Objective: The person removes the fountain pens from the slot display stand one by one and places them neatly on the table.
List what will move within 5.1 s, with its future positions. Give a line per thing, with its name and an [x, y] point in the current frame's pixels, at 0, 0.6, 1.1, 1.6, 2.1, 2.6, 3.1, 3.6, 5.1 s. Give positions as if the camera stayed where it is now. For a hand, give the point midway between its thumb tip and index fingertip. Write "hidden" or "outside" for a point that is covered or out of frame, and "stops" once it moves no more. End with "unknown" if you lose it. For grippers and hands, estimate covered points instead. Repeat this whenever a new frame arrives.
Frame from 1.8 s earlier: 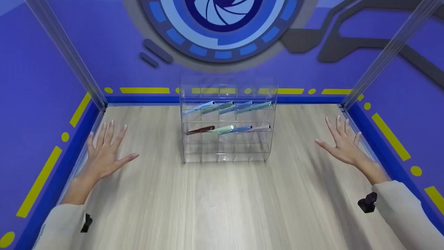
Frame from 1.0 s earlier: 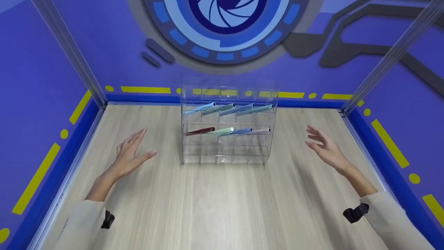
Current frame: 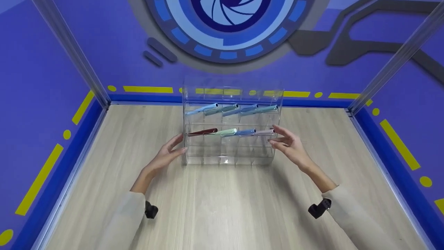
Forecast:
pale pink fountain pen: [262, 132] [262, 132] [264, 132] [273, 129] [282, 133] [291, 141] [299, 151] [302, 163] [282, 177]
right hand: [274, 137] [265, 133] [266, 134] [277, 130] [287, 130] [294, 134] [301, 142] [304, 153] [282, 168]

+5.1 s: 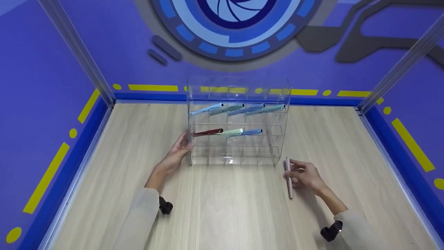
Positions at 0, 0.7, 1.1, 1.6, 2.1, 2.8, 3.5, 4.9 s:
blue fountain pen: [250, 133] [250, 133] [250, 133] [250, 133] [250, 133] [250, 133] [250, 132] [260, 129]
right hand: [289, 168] [283, 170] [283, 170] [287, 169] [279, 163] [267, 135] [254, 134] [267, 130]

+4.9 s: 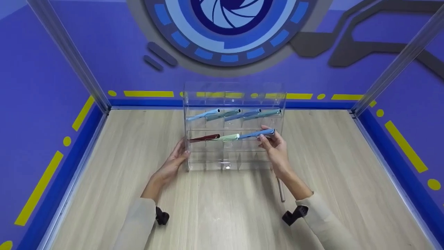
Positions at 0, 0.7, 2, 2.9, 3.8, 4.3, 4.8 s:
blue fountain pen: [257, 134] [277, 140] [300, 167] [294, 175] [291, 178] [293, 184] [291, 176]
right hand: [264, 134] [285, 134] [302, 157] [294, 167] [291, 172] [291, 176] [290, 170]

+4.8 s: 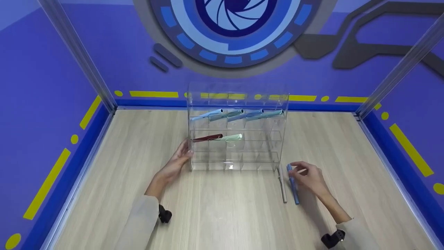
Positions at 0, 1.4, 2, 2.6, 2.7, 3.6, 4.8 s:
pale green fountain pen: [230, 138] [230, 138] [230, 138] [231, 138] [233, 138] [267, 142] [303, 164]
right hand: [292, 171] [248, 140] [236, 138] [236, 139] [239, 138] [274, 138] [305, 155]

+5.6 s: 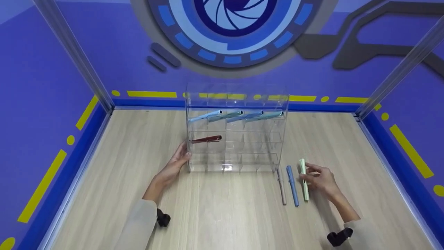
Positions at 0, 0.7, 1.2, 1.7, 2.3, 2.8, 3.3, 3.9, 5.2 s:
dark red fountain pen: [207, 140] [207, 140] [207, 140] [207, 140] [207, 140] [207, 140] [207, 139] [216, 138] [265, 151]
right hand: [304, 172] [303, 177] [305, 176] [285, 169] [243, 163] [223, 144] [214, 141] [225, 140] [272, 141]

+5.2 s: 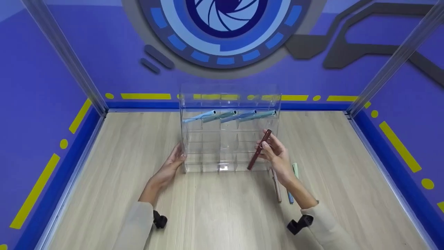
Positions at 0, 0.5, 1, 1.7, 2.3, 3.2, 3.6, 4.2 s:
dark red fountain pen: [259, 149] [284, 157] [299, 161] [304, 172] [308, 181] stops
right hand: [266, 140] [289, 146] [302, 151] [305, 161] [307, 171] [310, 167] [300, 156] [282, 120]

